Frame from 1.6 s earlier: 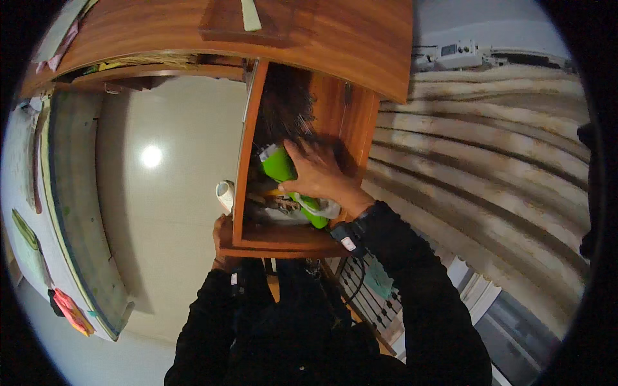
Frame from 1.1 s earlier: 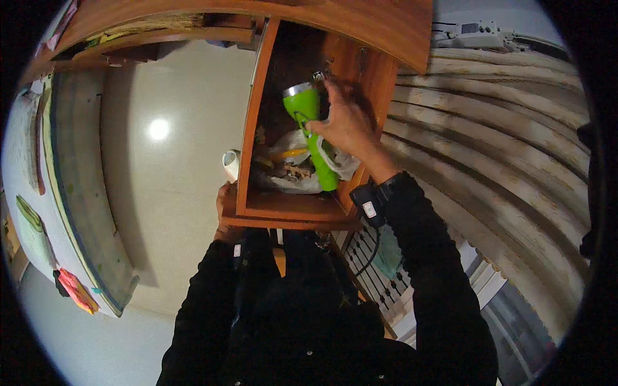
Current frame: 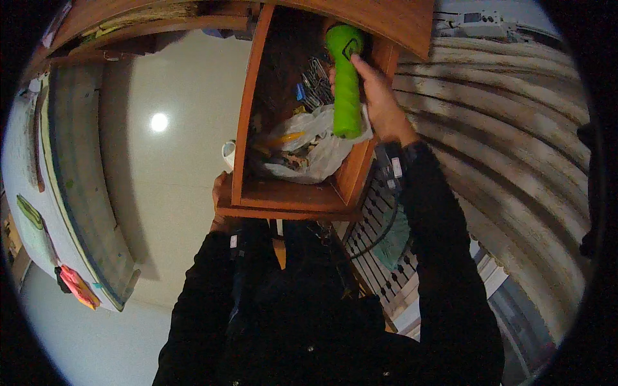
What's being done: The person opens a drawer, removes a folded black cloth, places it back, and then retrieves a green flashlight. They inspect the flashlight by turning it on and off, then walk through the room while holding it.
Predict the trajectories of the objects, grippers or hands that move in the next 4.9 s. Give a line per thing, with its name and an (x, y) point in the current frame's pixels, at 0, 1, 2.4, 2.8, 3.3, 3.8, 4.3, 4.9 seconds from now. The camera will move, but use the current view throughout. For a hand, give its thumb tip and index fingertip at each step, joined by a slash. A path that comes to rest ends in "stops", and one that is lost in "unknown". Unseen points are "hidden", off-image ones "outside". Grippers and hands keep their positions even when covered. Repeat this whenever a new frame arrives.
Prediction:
green flashlight: (347, 82) (361, 152) outside outside outside hidden hidden outside
wooden desk drawer: (307, 121) (314, 136) hidden hidden hidden hidden hidden hidden
left hand: (222, 173)/(238, 166) (205, 183)/(218, 178) unknown
right hand: (352, 59)/(338, 63) (367, 172)/(349, 144) outside outside outside outside unknown

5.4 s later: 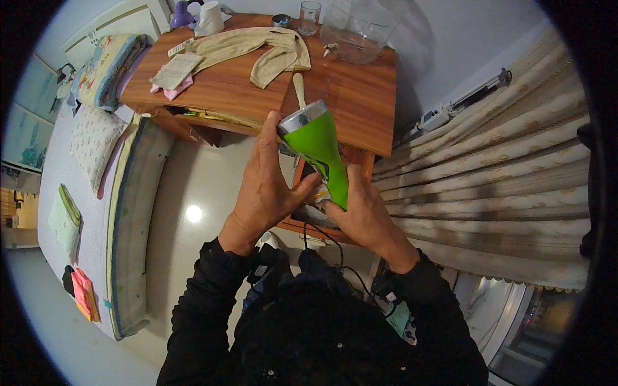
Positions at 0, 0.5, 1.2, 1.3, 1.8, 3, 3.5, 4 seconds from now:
green flashlight: (326, 162) (326, 164) (336, 173) (336, 178) (300, 161) (286, 156) (298, 149) (300, 155)
left hand: (311, 176)/(275, 115) (311, 176)/(280, 118) (330, 208)/(332, 182) (331, 209)/(334, 183) (290, 137)/(311, 141) (256, 119)/(293, 128) (277, 128)/(306, 127) (278, 142)/(308, 134)
right hand: (327, 202)/(344, 171) (327, 207)/(344, 178) (318, 211)/(329, 170) (318, 212)/(328, 168) (330, 217)/(303, 190) (321, 202)/(298, 200) (320, 207)/(311, 195) (318, 214)/(313, 198)

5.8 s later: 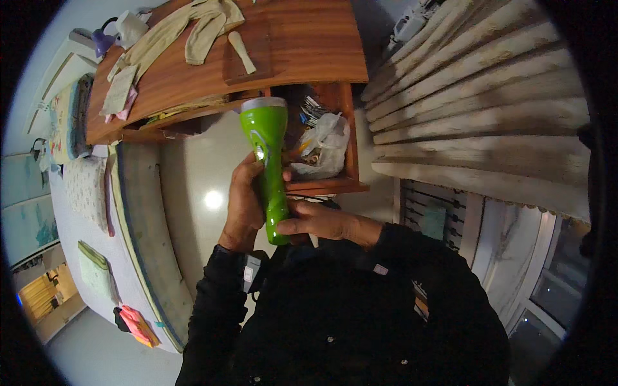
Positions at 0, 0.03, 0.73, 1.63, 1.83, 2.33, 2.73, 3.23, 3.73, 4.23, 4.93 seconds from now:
green flashlight: (270, 168) (271, 168) (269, 160) (262, 172) (261, 171) (243, 159) (224, 135) (217, 129) (222, 133) (230, 140) (307, 135)
left hand: (258, 159)/(278, 152) (259, 158)/(279, 152) (254, 148)/(279, 144) (241, 150)/(261, 151) (240, 149)/(259, 151) (213, 141)/(236, 145) (197, 122)/(222, 123) (191, 116)/(217, 116) (188, 120)/(211, 111) (198, 122)/(224, 109) (284, 119)/(323, 126)
right hand: (278, 226)/(270, 222) (278, 226)/(271, 222) (288, 212)/(282, 210) (300, 191)/(301, 192) (296, 192)/(298, 191) (288, 184)/(292, 164) (281, 162)/(291, 144) (284, 159)/(291, 143) (287, 162)/(288, 148) (282, 163)/(269, 152) (316, 92)/(299, 112)

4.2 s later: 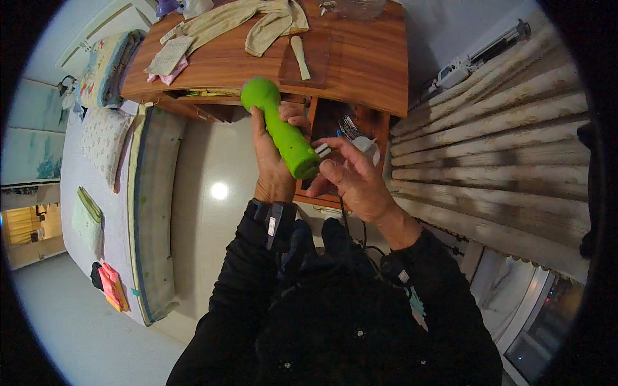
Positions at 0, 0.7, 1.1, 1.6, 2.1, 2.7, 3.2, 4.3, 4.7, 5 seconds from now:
green flashlight: (281, 130) (349, 147) (387, 120) (393, 108) (392, 102) (388, 107) (386, 106) (385, 111) (392, 110) (392, 104)
left hand: (253, 105)/(281, 102) (335, 127)/(366, 143) (338, 156)/(352, 152) (348, 154)/(360, 148) (348, 152)/(362, 146) (352, 141)/(364, 140) (351, 153)/(363, 149) (356, 151)/(362, 151) (365, 163)/(365, 145) (361, 171)/(358, 145)
right hand: (326, 164)/(315, 152) (367, 112)/(347, 125) (411, 91)/(401, 95) (412, 79)/(406, 81) (401, 75)/(392, 82) (401, 78)/(389, 90) (401, 76)/(388, 88) (402, 78)/(382, 93) (409, 81)/(387, 90) (392, 100)/(386, 90)

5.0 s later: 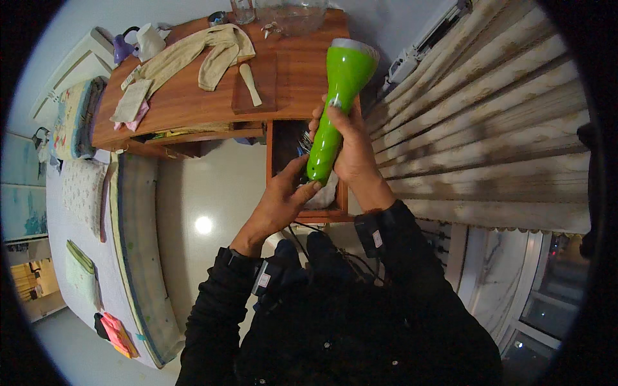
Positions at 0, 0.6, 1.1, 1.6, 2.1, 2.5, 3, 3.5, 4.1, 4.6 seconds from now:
green flashlight: (335, 114) (315, 125) (188, 144) (162, 186) (164, 202) (166, 202) stops
white plastic bag with small items: (323, 193) (323, 193) (323, 193) (314, 173) (306, 177) (301, 168) (296, 162) (298, 149) (294, 137) (283, 148)
left hand: (318, 185)/(311, 160) (275, 156)/(299, 162) (198, 183)/(216, 175) (174, 219)/(188, 213) (172, 232)/(186, 229) (176, 233)/(188, 228) (179, 227)/(192, 222) stops
right hand: (332, 111)/(326, 101) (300, 150)/(297, 121) (332, 206)/(325, 209) (329, 189)/(330, 177) (317, 178)/(316, 175) (346, 178)/(345, 184) (347, 186)/(351, 198) (362, 141)/(356, 152) (360, 115)/(355, 131) (334, 148)/(330, 162)

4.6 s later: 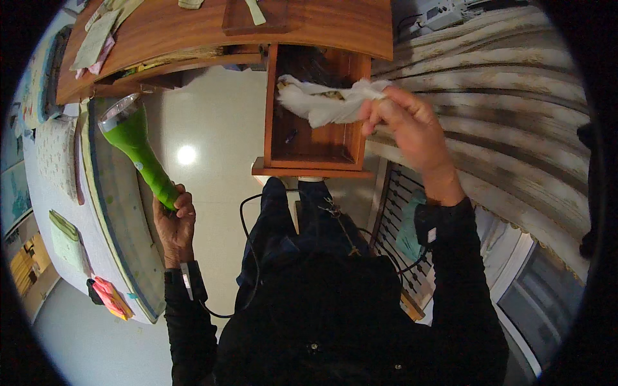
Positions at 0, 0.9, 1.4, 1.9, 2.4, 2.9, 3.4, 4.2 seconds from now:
green flashlight: (141, 155) (140, 159) (145, 158) (148, 162) (150, 161) (135, 169) (128, 177) (170, 168)
wooden desk drawer: (316, 113) (316, 113) (316, 113) (316, 113) (326, 123) (331, 106) (335, 80) (314, 35)
white plastic bag with small items: (328, 101) (320, 112) (313, 113) (327, 124) (327, 124) (327, 124) hidden hidden
left hand: (157, 191)/(171, 184) (156, 196)/(172, 190) (154, 197)/(171, 190) (157, 196)/(176, 192) (156, 194)/(173, 190) (149, 203)/(160, 196) (145, 212)/(157, 199) (153, 217)/(169, 211)
right hand: (383, 102)/(372, 119) (303, 140)/(307, 133) (313, 115)/(318, 97) (326, 142)/(323, 130) (338, 183)/(328, 186) (347, 149)/(340, 152) (347, 90)/(343, 91) (210, 78)/(205, 92)

